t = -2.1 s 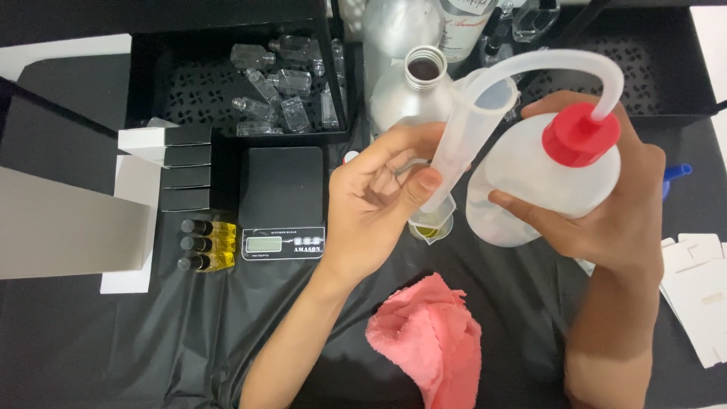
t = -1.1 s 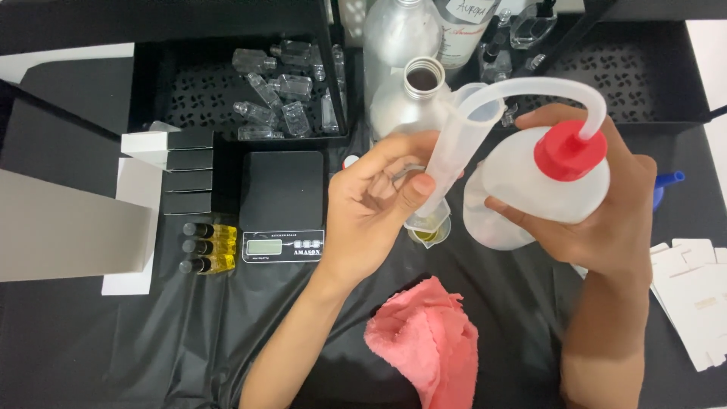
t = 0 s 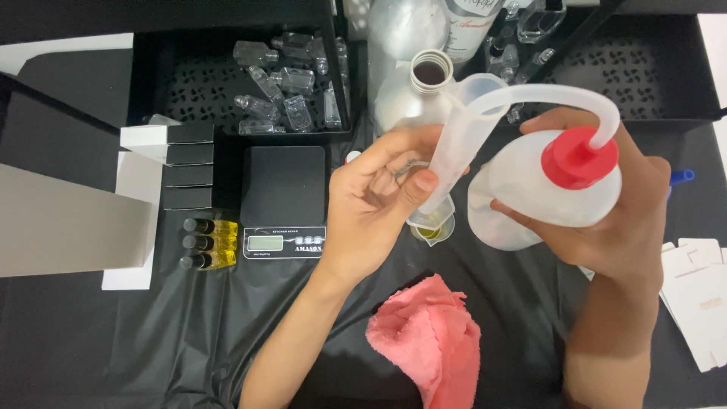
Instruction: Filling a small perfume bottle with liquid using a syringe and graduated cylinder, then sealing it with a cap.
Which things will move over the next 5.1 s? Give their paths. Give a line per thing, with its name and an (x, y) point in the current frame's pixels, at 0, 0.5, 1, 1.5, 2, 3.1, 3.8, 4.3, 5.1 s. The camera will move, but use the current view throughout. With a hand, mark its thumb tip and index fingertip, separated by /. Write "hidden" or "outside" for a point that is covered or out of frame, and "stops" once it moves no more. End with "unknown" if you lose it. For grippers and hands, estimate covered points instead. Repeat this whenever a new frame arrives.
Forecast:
white squeeze bottle with red cap: (545, 185) (543, 185) (543, 185) (542, 185) (542, 188) (544, 186) (559, 175) (629, 135) (569, 151)
plastic graduated cylinder: (454, 151) (453, 151) (454, 151) (454, 151) (454, 151) (454, 153) (459, 151) (467, 147) (471, 157)
left hand: (433, 175)/(442, 136) (433, 176)/(442, 136) (433, 175)/(444, 136) (433, 175)/(445, 137) (432, 176)/(441, 137) (433, 174)/(444, 139) (438, 171)/(448, 138) (454, 171)/(461, 134) (464, 180)/(471, 145)
right hand: (490, 207)/(535, 138) (487, 207)/(535, 140) (491, 203)/(537, 138) (507, 196)/(537, 138) (507, 197)/(532, 138) (512, 187)/(530, 140) (505, 186)/(555, 127) (587, 129)/(659, 79) (564, 170)/(591, 98)

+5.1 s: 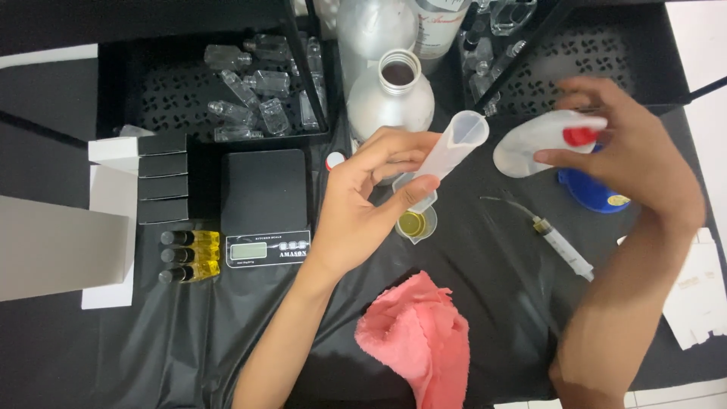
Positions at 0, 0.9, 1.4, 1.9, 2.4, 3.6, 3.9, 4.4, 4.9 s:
white squeeze bottle with red cap: (543, 143) (541, 126) stops
plastic graduated cylinder: (443, 157) (462, 171) (491, 145) (490, 143) (481, 146) (509, 187) (521, 179) (528, 157) (492, 172)
small plastic beaker of yellow liquid: (416, 223) (416, 223) (416, 223) (414, 222) (440, 216) (433, 205) (439, 200) (437, 186) (421, 190)
left hand: (437, 180)/(442, 144) (458, 188)/(467, 153) (412, 177)/(428, 152) (396, 252)/(444, 198) (446, 251)/(453, 184) (452, 248)/(457, 165) (456, 242)/(459, 141) (450, 226)/(448, 137) (438, 229)/(438, 154)
right hand: (540, 161)/(562, 89) (463, 174)/(480, 157) (480, 153)/(505, 129) (486, 137)/(501, 115) (479, 147)/(486, 133) (490, 198)/(483, 169) (491, 188)/(516, 161) (515, 162)/(506, 134) (474, 183)/(472, 151)

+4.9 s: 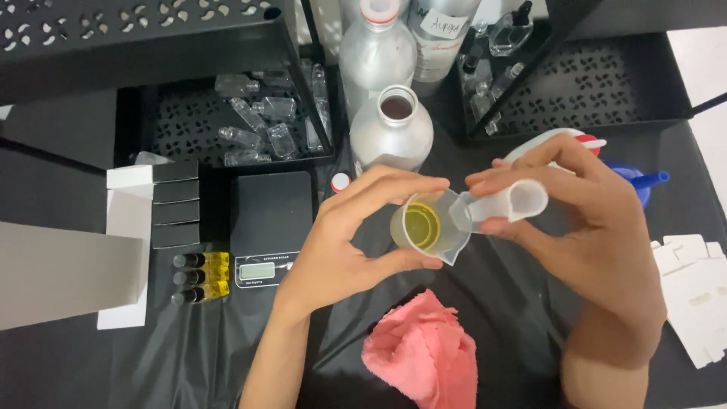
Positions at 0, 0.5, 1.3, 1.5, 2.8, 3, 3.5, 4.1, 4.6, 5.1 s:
plastic graduated cylinder: (498, 206) (516, 192) (514, 176) (514, 171) (541, 139) (547, 142) (547, 134) (547, 135) (574, 129) (529, 138)
small plastic beaker of yellow liquid: (429, 225) (435, 230) (447, 267) (447, 266) (448, 250) (446, 252) (438, 249) (447, 250) stops
left hand: (446, 262)/(445, 191) (452, 268)/(450, 189) (452, 303)/(469, 232) (455, 302)/(468, 228) (454, 292)/(466, 209) (454, 296)/(464, 212) (447, 294)/(455, 205) (456, 293)/(465, 210) stops
right hand: (480, 216)/(478, 186) (511, 201)/(496, 188) (537, 212)/(471, 191) (530, 206)/(464, 203) (542, 184)/(464, 184) (531, 185)/(466, 187) (524, 179)/(457, 184) (521, 174)/(465, 183) (541, 171)/(481, 181) (511, 155)/(458, 179)

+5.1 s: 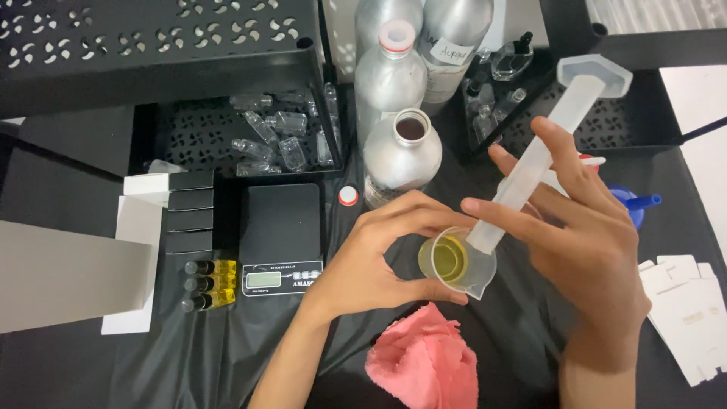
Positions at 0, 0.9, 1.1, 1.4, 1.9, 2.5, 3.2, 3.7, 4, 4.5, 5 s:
plastic graduated cylinder: (533, 164) (523, 162) (520, 165) (524, 159) (509, 168) (511, 169) (497, 174) (512, 170) (511, 168) (514, 153) (511, 150)
small plastic beaker of yellow liquid: (457, 260) (452, 258) (453, 258) (452, 258) (453, 258) (451, 257) (439, 248) (433, 234) (426, 222) stops
left hand: (465, 302)/(475, 225) (464, 299)/(470, 224) (464, 300)/(472, 222) (463, 300)/(468, 221) (464, 299)/(469, 222) (462, 297)/(468, 222) (451, 289)/(455, 210) (446, 267)/(450, 196) (439, 254)/(443, 190) (435, 251)/(441, 187) (440, 255)/(443, 189)
right hand: (516, 178)/(467, 199) (528, 188)/(463, 199) (527, 183)/(471, 198) (520, 183)/(470, 193) (509, 196)/(466, 200) (511, 190)/(466, 202) (490, 204)/(453, 201) (496, 203)/(467, 182) (506, 196)/(470, 181) (497, 184)/(452, 176) (490, 180)/(447, 177)

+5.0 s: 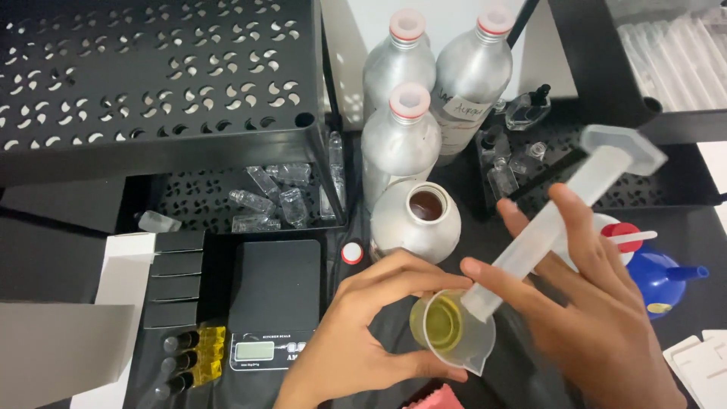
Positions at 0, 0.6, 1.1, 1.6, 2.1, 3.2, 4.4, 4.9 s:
white squeeze bottle with red cap: (588, 241) (588, 241) (588, 241) (588, 241) (588, 241) (638, 257) (634, 252) (634, 252)
plastic graduated cylinder: (545, 229) (533, 250) (484, 286) stops
small plastic beaker of yellow liquid: (451, 326) (461, 342) (459, 382) (469, 375) (453, 349) (448, 338) (448, 336) (454, 336)
small clear glass perfume bottle: hidden hidden hidden hidden hidden (522, 182) (522, 182) (508, 182)
left hand: (468, 377)/(469, 285) (478, 392)/(482, 301) outside/(481, 347) (450, 405)/(478, 356) (424, 379)/(458, 320) (433, 365)/(461, 333) (440, 368)/(450, 332) (440, 367)/(451, 326)
right hand: (524, 269)/(471, 263) (557, 280)/(494, 277) (496, 323)/(488, 296) (497, 330)/(491, 305) (608, 298)/(629, 264) (681, 267)/(690, 205) (520, 235)/(513, 205) (500, 166)/(499, 144)

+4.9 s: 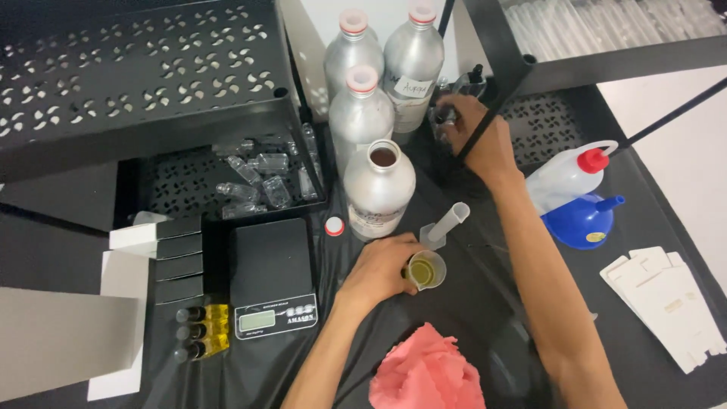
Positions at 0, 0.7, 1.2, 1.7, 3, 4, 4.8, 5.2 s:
small clear glass perfume bottle: (443, 127) (483, 229) (475, 320) (398, 297) (387, 315) (392, 323) (376, 316) (358, 295)
black cap with applicator wand: (448, 114) (503, 225) (503, 302) (403, 274) (398, 307) (419, 311) (406, 313) (414, 292)
left hand: (416, 296)/(422, 263) (411, 305)/(420, 243) (438, 294)/(439, 274) (404, 298)/(400, 277) (410, 317)/(405, 303) (414, 325)/(401, 309) (392, 305)/(394, 297) (364, 282)/(369, 275)
right hand: (445, 127)/(441, 108) (492, 212)/(487, 198) (478, 267)/(474, 247) (417, 290)/(424, 263) (416, 309)/(411, 306) (429, 316)/(424, 309) (426, 327)/(415, 318) (443, 300)/(431, 298)

